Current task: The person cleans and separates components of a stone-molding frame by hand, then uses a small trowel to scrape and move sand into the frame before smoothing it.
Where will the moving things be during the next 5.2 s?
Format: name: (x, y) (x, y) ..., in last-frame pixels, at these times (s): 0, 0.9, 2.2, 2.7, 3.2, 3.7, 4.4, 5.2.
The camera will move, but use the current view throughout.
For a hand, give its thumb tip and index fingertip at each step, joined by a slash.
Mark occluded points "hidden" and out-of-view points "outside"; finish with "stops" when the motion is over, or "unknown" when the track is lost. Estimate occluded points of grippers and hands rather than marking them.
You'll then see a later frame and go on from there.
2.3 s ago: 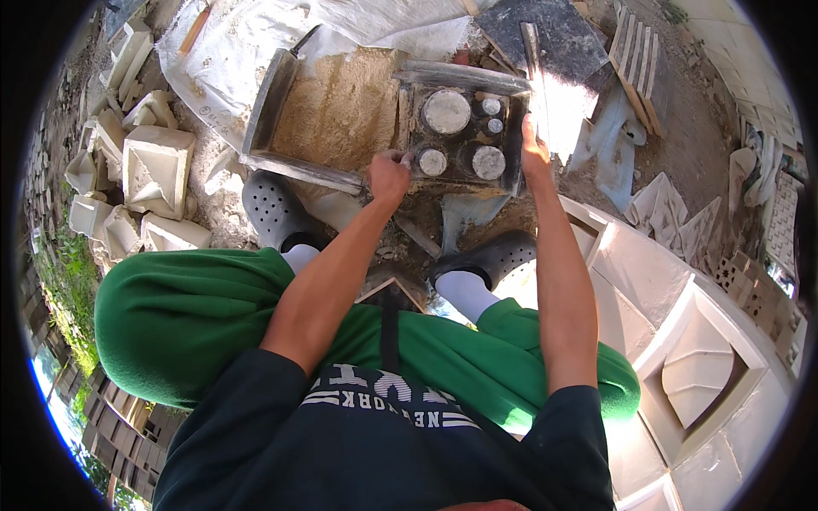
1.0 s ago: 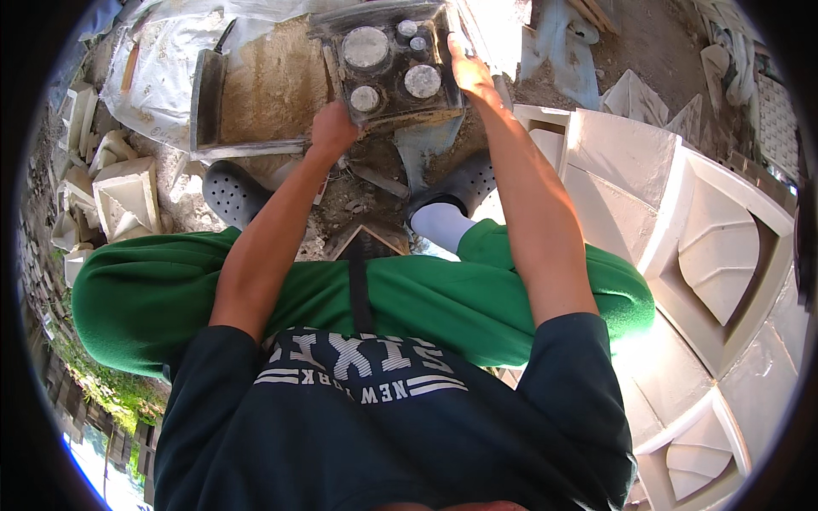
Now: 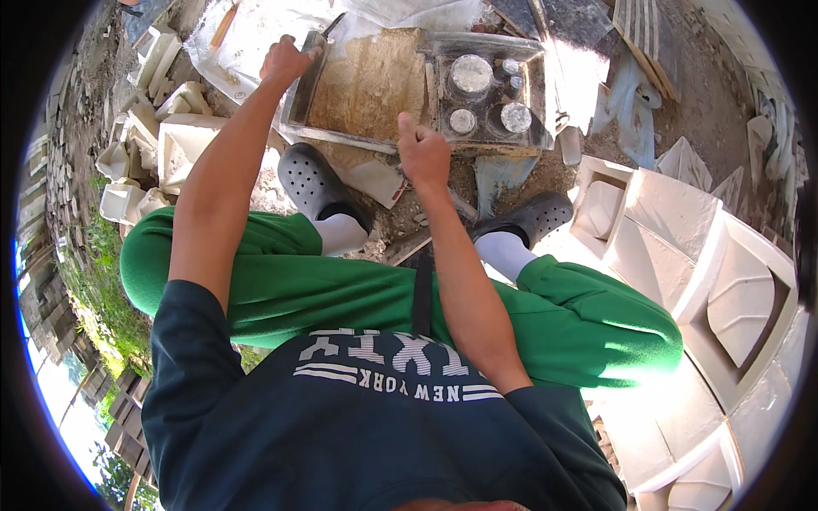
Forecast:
L-shaped mold wall with latch: (297, 109) (303, 114) (428, 137) (433, 131) (433, 126) (437, 124) (431, 125) (439, 129)
left hand: (316, 47)/(294, 38) (315, 50)/(299, 50) (430, 75)/(418, 65) (444, 72)/(434, 69) (433, 59)/(430, 69) (435, 58)/(432, 64) (417, 60)/(426, 72) (498, 82)/(485, 50)
right hand: (405, 116)/(409, 150) (413, 126)/(398, 149) (539, 157)/(510, 161) (544, 158)/(523, 149) (551, 166)/(528, 152) (566, 170)/(538, 154) (560, 132)/(541, 136) (576, 137)/(559, 135)

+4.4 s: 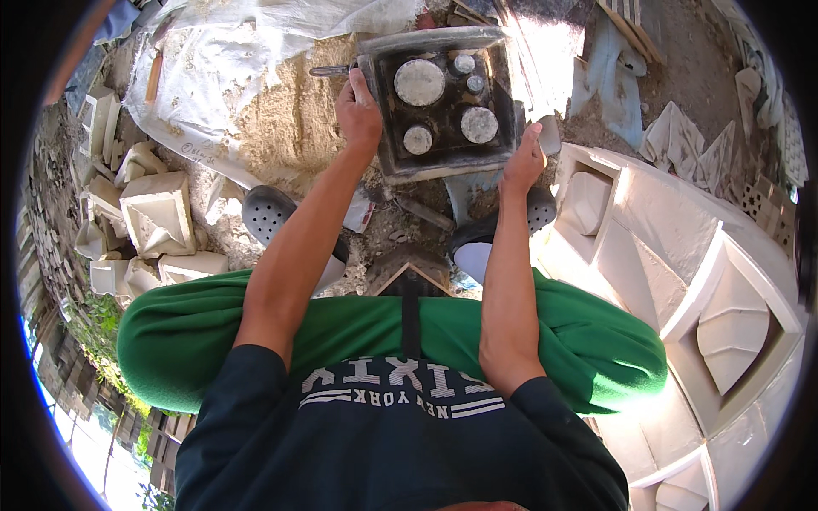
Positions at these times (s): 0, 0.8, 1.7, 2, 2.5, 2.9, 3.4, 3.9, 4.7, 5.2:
left hand: (357, 73)/(373, 80) (452, 89)/(429, 55) (499, 161)/(520, 133) (507, 165)/(525, 140) (508, 162)/(528, 134) (519, 162)/(531, 135) (509, 157)/(528, 130) stops
right hand: (535, 125)/(514, 128) (554, 122)/(535, 122) (514, 137)/(503, 105) (519, 128)/(513, 104) (519, 124)/(511, 106) (518, 127)/(512, 111) (519, 141)/(514, 122) (513, 155)/(508, 121) (509, 155)/(524, 134) (509, 156)/(521, 138)

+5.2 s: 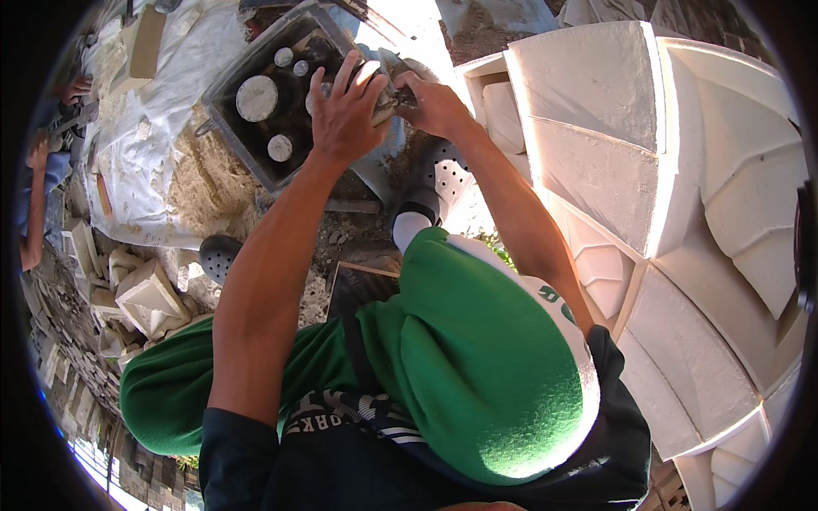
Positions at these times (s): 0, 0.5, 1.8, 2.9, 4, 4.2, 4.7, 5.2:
L-shaped mold wall with latch: (258, 171) (260, 175) (282, 176) (266, 174) (272, 173) (274, 175) (278, 171) (282, 168)
left hand: (386, 113)/(382, 80) (389, 109)/(386, 80) (226, 120)/(266, 121) (265, 113)/(228, 111) (390, 120)/(391, 86) (389, 116)/(390, 84) (388, 111)/(393, 84) (392, 108)/(392, 85)
right hand: (397, 112)/(400, 87) (411, 122)/(410, 95) outside (383, 31)/(383, 25) (405, 120)/(417, 112) (402, 137)/(413, 118) (431, 110)/(415, 115) (413, 124)/(419, 118)

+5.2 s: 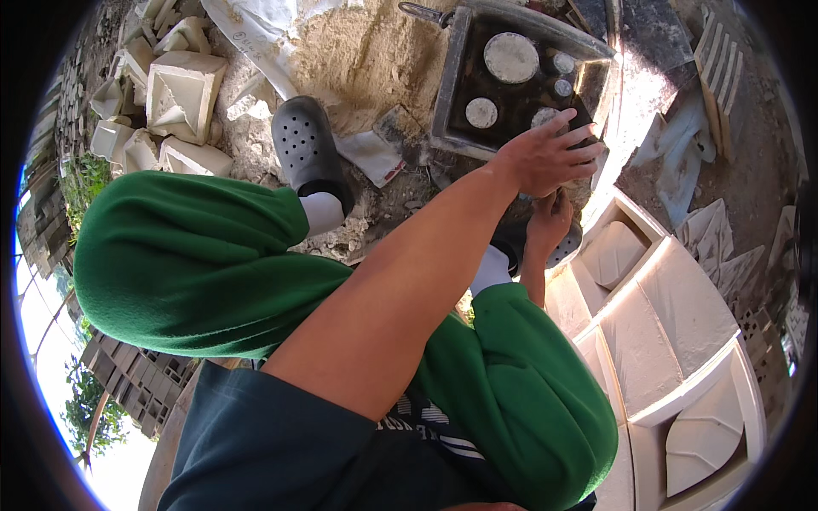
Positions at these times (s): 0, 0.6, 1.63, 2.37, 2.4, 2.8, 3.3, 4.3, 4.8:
left hand: (566, 174)/(588, 164) (570, 143)/(582, 105) (448, 5)/outside outside outside (455, 28)/(475, 9) (456, 21)/(464, 8) (461, 44)/(463, 18) (456, 35)/(464, 8)
right hand: (554, 188)/(557, 185) (571, 183)/(568, 181) (452, 158)/(474, 143) (533, 171)/(541, 154) (528, 167)/(537, 148) (428, 146)/(453, 97) (432, 128)/(458, 89) stops

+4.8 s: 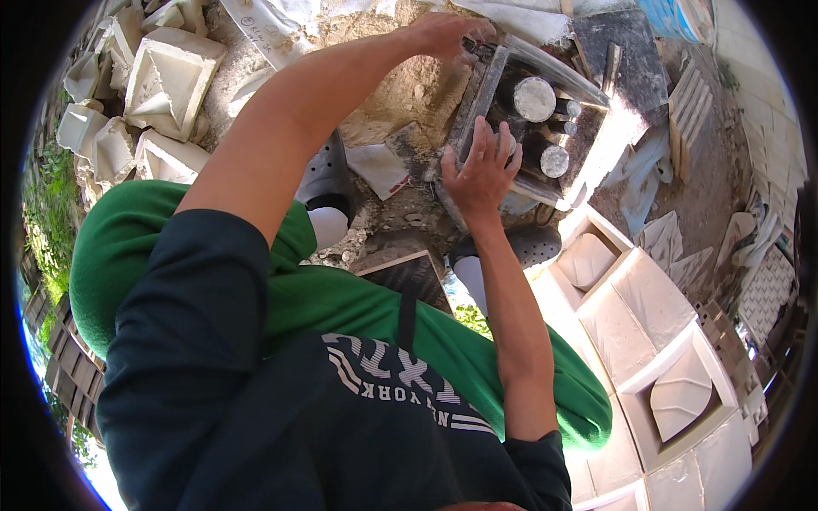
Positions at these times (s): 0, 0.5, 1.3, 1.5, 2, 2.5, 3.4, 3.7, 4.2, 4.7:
left hand: (473, 60)/(484, 35) (473, 56)/(484, 38) (477, 62)/(482, 39) (475, 66)/(469, 43) (476, 71)/(476, 45) (468, 46)/(452, 57) (449, 47)/(439, 52) (457, 45)/(453, 26) (448, 39)/(438, 44) (453, 40)/(433, 51)
right hand: (454, 150)/(483, 118) (465, 111)/(501, 88) (487, 56)/(515, 37) stops

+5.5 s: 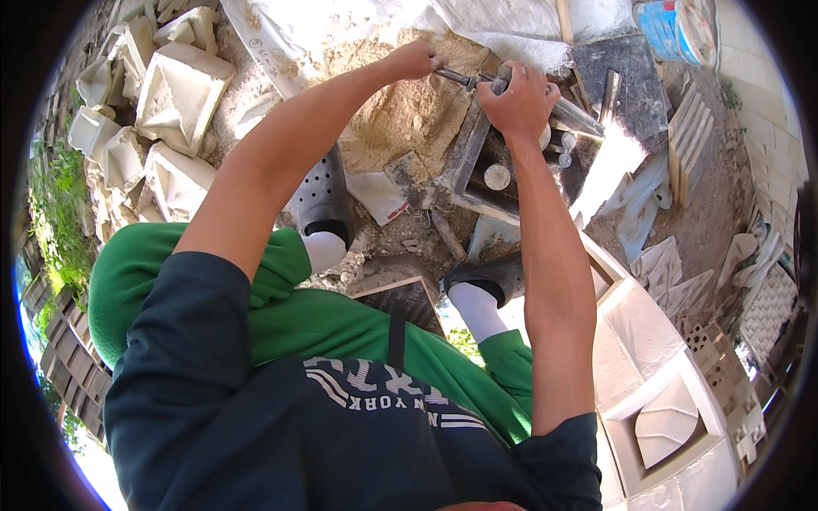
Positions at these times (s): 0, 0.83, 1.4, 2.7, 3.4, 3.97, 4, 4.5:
left hand: (450, 64)/(435, 69) (474, 91)/(474, 68) (474, 92)/(482, 73) (464, 88)/(478, 80) (459, 96)/(472, 75) (453, 74)/(441, 84) (454, 74)/(441, 86) (464, 63)/(439, 76)

